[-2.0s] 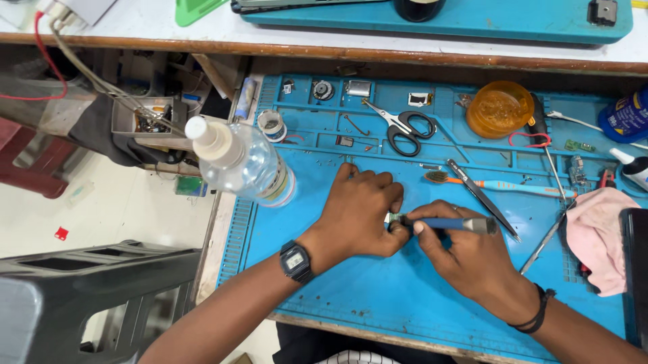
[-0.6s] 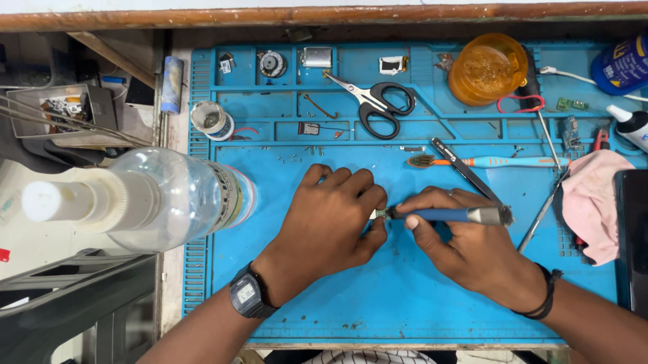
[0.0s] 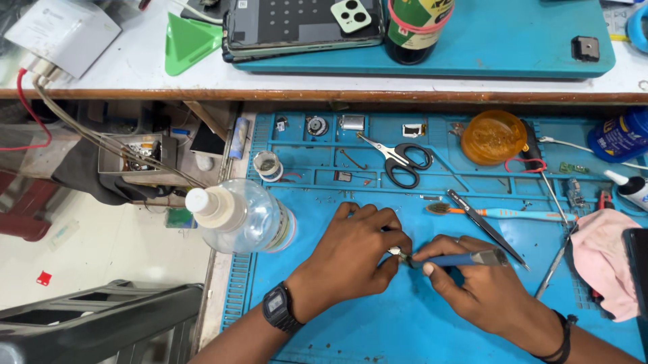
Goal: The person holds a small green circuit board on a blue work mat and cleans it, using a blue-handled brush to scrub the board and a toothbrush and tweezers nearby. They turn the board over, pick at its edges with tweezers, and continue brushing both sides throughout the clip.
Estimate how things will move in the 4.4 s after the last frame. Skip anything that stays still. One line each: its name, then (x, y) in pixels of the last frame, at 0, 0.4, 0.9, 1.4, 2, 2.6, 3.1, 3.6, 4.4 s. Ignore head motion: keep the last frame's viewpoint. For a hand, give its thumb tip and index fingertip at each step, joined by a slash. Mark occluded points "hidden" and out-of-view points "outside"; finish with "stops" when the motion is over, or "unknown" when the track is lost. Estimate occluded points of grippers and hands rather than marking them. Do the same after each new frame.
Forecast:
small green USB circuit board: (400, 254) (402, 265) (407, 263) (403, 263) (403, 265) (403, 264) (415, 238) (399, 206) (407, 238)
blue-handled brush: (458, 260) (465, 263) (472, 266) (464, 264) (464, 265) (461, 266) (460, 252) (443, 221) (455, 237)
left hand: (392, 263)/(402, 257) (392, 264)/(412, 258) (408, 293)/(411, 240) (400, 283)/(406, 243) (399, 283)/(405, 245) (401, 284)/(405, 246) (416, 260)/(417, 223) (398, 227)/(401, 188) (407, 262)/(417, 219)
right hand: (426, 270)/(421, 260) (434, 280)/(428, 272) (434, 277)/(427, 268) (426, 278)/(421, 270) (425, 276)/(419, 267) (425, 278)/(420, 265) (432, 258)/(433, 247) (409, 223)/(407, 211) (421, 249)/(423, 247)

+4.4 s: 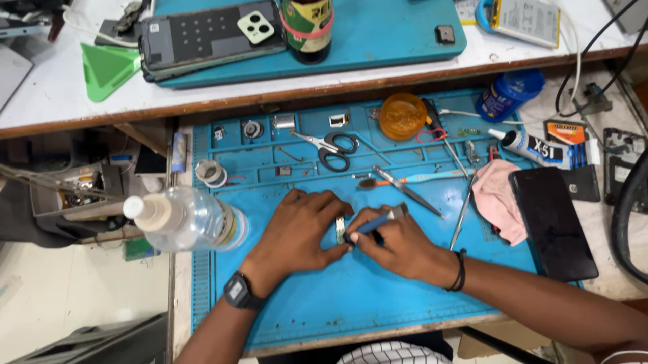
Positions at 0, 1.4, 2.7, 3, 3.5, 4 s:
small green USB circuit board: (341, 232) (350, 218) (356, 226) stops
blue-handled brush: (377, 223) (383, 206) (395, 209) (391, 213) (394, 211) (394, 228)
left hand: (344, 250)/(346, 215) (348, 239)/(358, 188) (357, 249)/(362, 202) stops
right hand: (354, 238)/(356, 236) (367, 221)/(361, 214) (368, 229)/(369, 224) (364, 236)/(366, 229) (365, 233)/(370, 229) (365, 241)/(371, 236)

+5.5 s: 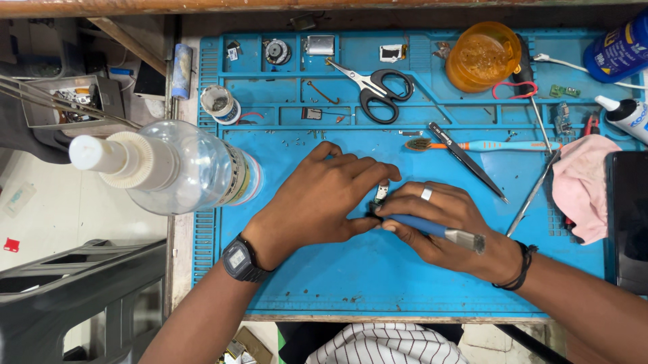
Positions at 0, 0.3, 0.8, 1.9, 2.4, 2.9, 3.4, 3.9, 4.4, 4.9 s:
small green USB circuit board: (379, 199) (384, 202) (383, 205) (389, 206) stops
blue-handled brush: (427, 226) (429, 224) (439, 215) (439, 211) (437, 189) (430, 186) (429, 188) (436, 192) (437, 196) (433, 188)
left hand: (374, 228)/(392, 177) (378, 227)/(391, 181) (369, 210)/(378, 200) (370, 210)/(373, 196) (370, 213)/(371, 198) stops
right hand: (387, 228)/(383, 213) (386, 228)/(390, 220) (394, 219)/(395, 213) (401, 221)/(408, 217) (411, 207)/(413, 204) (412, 211)/(413, 206) (410, 208)/(412, 205) (406, 208)/(403, 204) (408, 213)/(406, 201) (413, 211)/(422, 208)

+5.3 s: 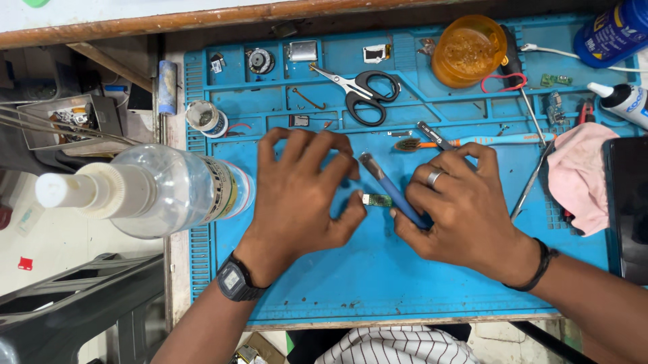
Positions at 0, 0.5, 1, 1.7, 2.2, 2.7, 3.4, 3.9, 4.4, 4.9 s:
blue-handled brush: (395, 194) (380, 228) (382, 231) (392, 228) stops
left hand: (354, 195)/(346, 178) (336, 172)/(328, 197) (351, 204)/(337, 226) (494, 276)/(505, 288) (476, 254)/(499, 274) (474, 295)/(494, 302) (466, 280)/(516, 277) (447, 201)/(441, 211) (439, 206)/(451, 207) (492, 304)/(443, 317)
right hand: (400, 213)/(421, 209) (379, 241)/(399, 223) (420, 251)/(438, 261) (461, 321)/(460, 311) (452, 302)/(447, 300) (433, 279)/(425, 289) (500, 297)/(455, 329) (466, 289)/(476, 306) (491, 280)/(490, 277) (535, 321)/(428, 271)

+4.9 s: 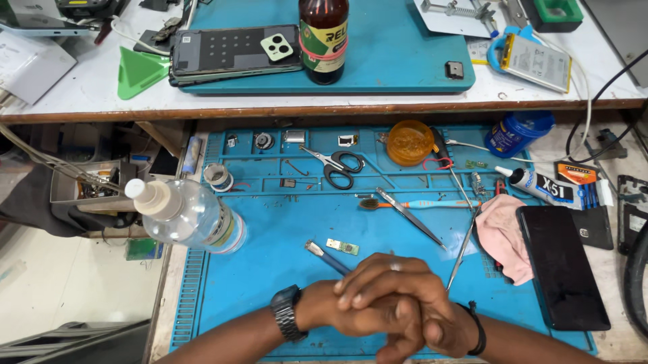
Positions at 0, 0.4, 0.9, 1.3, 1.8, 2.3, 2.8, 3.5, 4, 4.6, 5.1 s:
black tweezers: (410, 217) (410, 217) (410, 217) (410, 217) (410, 217) (410, 217) (410, 217) (410, 217) (410, 217) (410, 217) (397, 209)
left hand: (420, 329)/(391, 358) (442, 311)/(437, 309) (447, 356)/(442, 355) outside (498, 328)/(528, 330) outside/(481, 334) (327, 226)/(332, 146) (343, 203)/(339, 199) (349, 212)/(346, 202) (345, 229)/(341, 221) (345, 234)/(345, 205)
right hand: (436, 325)/(367, 299) (459, 306)/(403, 334) (492, 334)/(418, 361) (474, 246)/(406, 301) (484, 209)/(461, 256) (501, 267)/(453, 161) (363, 311)/(376, 209) (362, 263)/(353, 243) (355, 268)/(350, 245) (347, 273)/(342, 257) (391, 215)/(388, 193)

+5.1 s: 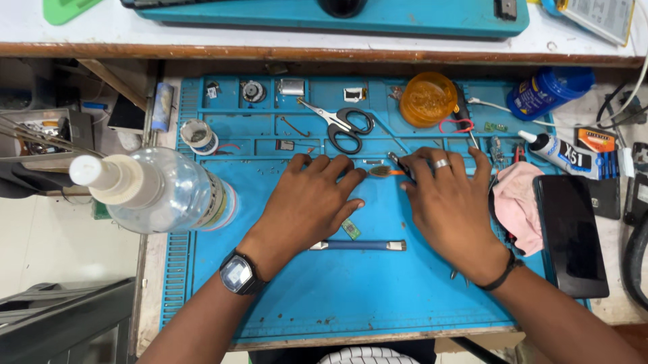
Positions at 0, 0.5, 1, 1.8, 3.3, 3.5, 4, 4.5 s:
small green USB circuit board: (350, 229) (350, 229) (354, 223) (357, 215) (398, 229) (395, 231) stops
black tweezers: (411, 176) (446, 199) (438, 186) (456, 227) (489, 272) (488, 274) (490, 276) (484, 277)
left hand: (358, 205)/(358, 173) (355, 209)/(333, 193) (342, 262)/(328, 220) (339, 218)/(332, 209) (381, 241)/(368, 236) (381, 245)/(367, 241) stops
right hand: (407, 185)/(407, 161) (424, 200)/(444, 177) (390, 211)/(396, 196) (396, 221)/(413, 205) (443, 267)/(452, 232) (439, 263)/(451, 233) (439, 264)/(448, 236) (437, 272)/(447, 238)

